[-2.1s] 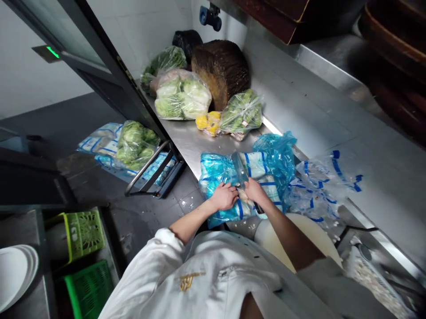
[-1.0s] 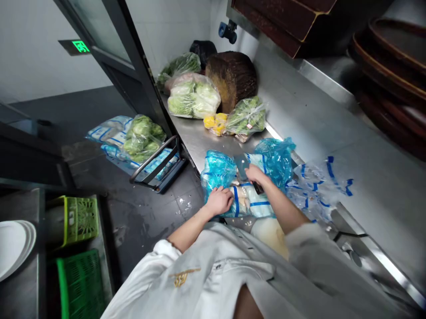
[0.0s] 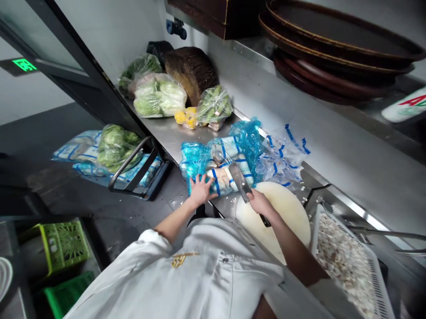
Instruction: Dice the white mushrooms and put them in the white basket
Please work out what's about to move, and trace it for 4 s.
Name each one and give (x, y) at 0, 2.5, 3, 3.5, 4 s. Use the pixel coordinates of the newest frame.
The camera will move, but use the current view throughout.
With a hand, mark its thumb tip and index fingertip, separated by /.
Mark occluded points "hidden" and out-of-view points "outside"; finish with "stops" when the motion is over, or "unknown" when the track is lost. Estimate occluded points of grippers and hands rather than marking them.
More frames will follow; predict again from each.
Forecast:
steel cleaver with black handle: (242, 183) (262, 184) (223, 152) (225, 157) (267, 202)
large blue plastic bag of mushroom packs: (212, 167) (204, 160) (200, 154) (199, 152) (201, 149)
clear blue-striped pack of white mushrooms: (226, 180) (217, 169) (208, 167) stops
left hand: (215, 193)/(213, 180) (220, 164)/(219, 172) (204, 163)/(196, 168) (215, 177)/(211, 183) (216, 174)/(215, 171)
right hand: (248, 193)/(246, 193) (271, 199)/(270, 204) (237, 163)/(238, 167) (239, 165)/(240, 167) (271, 220)/(270, 226)

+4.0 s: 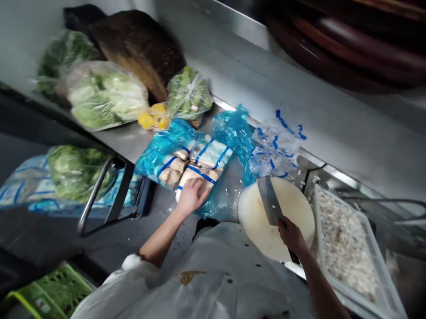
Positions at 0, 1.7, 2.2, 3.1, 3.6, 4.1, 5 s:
steel cleaver with black handle: (270, 202) (284, 217) (266, 205) (258, 199) (256, 228) (285, 218) (283, 213)
clear blue-striped pack of white mushrooms: (197, 183) (231, 194) (240, 190) (237, 189) (238, 189) (239, 189) (244, 179)
left hand: (209, 191)/(207, 185) (237, 205)/(233, 193) (247, 187)/(245, 174) (245, 185)/(245, 174) (243, 182)/(244, 173) (248, 192)/(251, 174) unknown
right hand: (278, 223)/(278, 228) (284, 235)/(280, 234) (267, 220)/(267, 224) (257, 210)/(261, 215) (265, 249)/(266, 255) (289, 242)/(285, 240) (288, 234)/(283, 233)

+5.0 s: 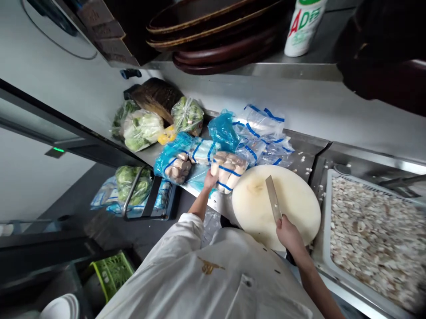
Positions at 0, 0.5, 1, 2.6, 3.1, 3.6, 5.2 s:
steel cleaver with black handle: (274, 200) (275, 201) (252, 189) (231, 193) (238, 185) (245, 177) (276, 203)
clear blue-striped pack of white mushrooms: (230, 169) (233, 165) (228, 167) (225, 167) (224, 166) (223, 169) (216, 176)
right hand: (279, 221)/(277, 221) (277, 220)/(277, 220) (248, 203)/(252, 209) (226, 204)/(227, 206) unknown

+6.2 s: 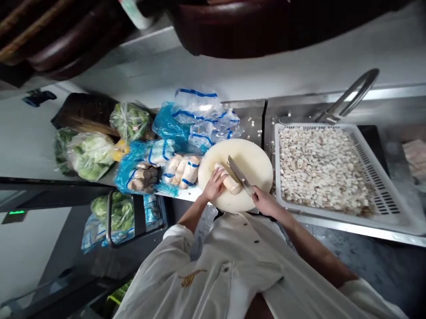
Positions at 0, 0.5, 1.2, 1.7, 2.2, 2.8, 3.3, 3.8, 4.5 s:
steel cleaver with black handle: (240, 176) (231, 176) (228, 173) (228, 174) (227, 178) (229, 175) (229, 176) (231, 179) (242, 166)
right hand: (253, 195)/(251, 193) (247, 195)/(248, 198) (236, 190)/(242, 194) (233, 189)/(238, 191) (236, 194)/(242, 198) (237, 193)/(241, 193) (238, 193)/(242, 195) (236, 194)/(241, 196) (252, 188)/(253, 189)

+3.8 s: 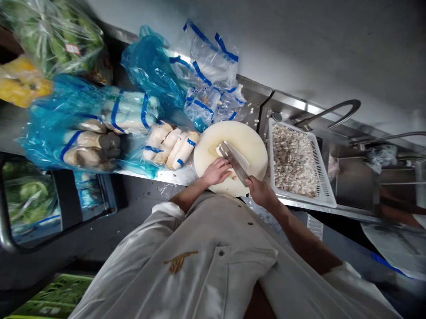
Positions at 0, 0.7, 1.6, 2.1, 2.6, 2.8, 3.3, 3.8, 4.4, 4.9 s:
steel cleaver with black handle: (236, 164) (252, 152) (251, 159) (241, 150) (238, 152) (236, 151) (236, 150) (236, 163) (229, 159) (223, 157)
large white mushroom: (230, 163) (234, 162) (240, 165) (235, 166) (234, 165) (233, 163) (234, 166) (236, 161) (232, 161) (230, 160)
left hand: (231, 173)/(233, 168) (225, 169)/(235, 160) (235, 167)/(241, 160) (236, 167)/(239, 160) (236, 166)/(236, 159) (235, 165)/(235, 159) (234, 165)/(233, 159) (226, 175)/(227, 167) stops
right hand: (244, 180)/(245, 181) (260, 175)/(256, 175) (259, 178)/(255, 180) (251, 168)/(248, 170) (248, 167)/(246, 170) (247, 168)/(245, 170) (243, 166)/(242, 169) (248, 182)/(246, 184) (239, 177)/(236, 177) (234, 176)/(234, 178)

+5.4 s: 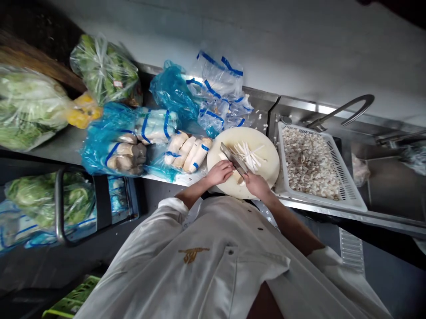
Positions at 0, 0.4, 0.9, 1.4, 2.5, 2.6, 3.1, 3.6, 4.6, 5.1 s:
steel cleaver with black handle: (234, 159) (236, 162) (247, 158) (251, 159) (251, 166) (257, 169) (269, 162) (258, 147) (246, 146) (243, 151)
large white mushroom: (240, 160) (240, 159) (239, 160) (242, 155) (247, 161) (248, 157) (249, 155) (249, 156) (241, 157) (241, 157)
left hand: (233, 173)/(236, 170) (231, 173)/(234, 168) (232, 172)/(237, 166) (232, 154)/(239, 154) (237, 162)/(224, 160) (246, 161)/(229, 155) (240, 167)/(242, 144) (244, 167)/(243, 148) (239, 169)/(237, 153) (237, 166)/(235, 154)
right hand: (244, 175)/(245, 178) (246, 180)/(247, 182) (257, 174)/(256, 179) (259, 175)/(260, 185) (262, 186)/(260, 188) (265, 184)/(264, 189) (274, 178)/(272, 180) (267, 163)/(265, 166) (254, 162)/(254, 165) (251, 165)/(251, 167)

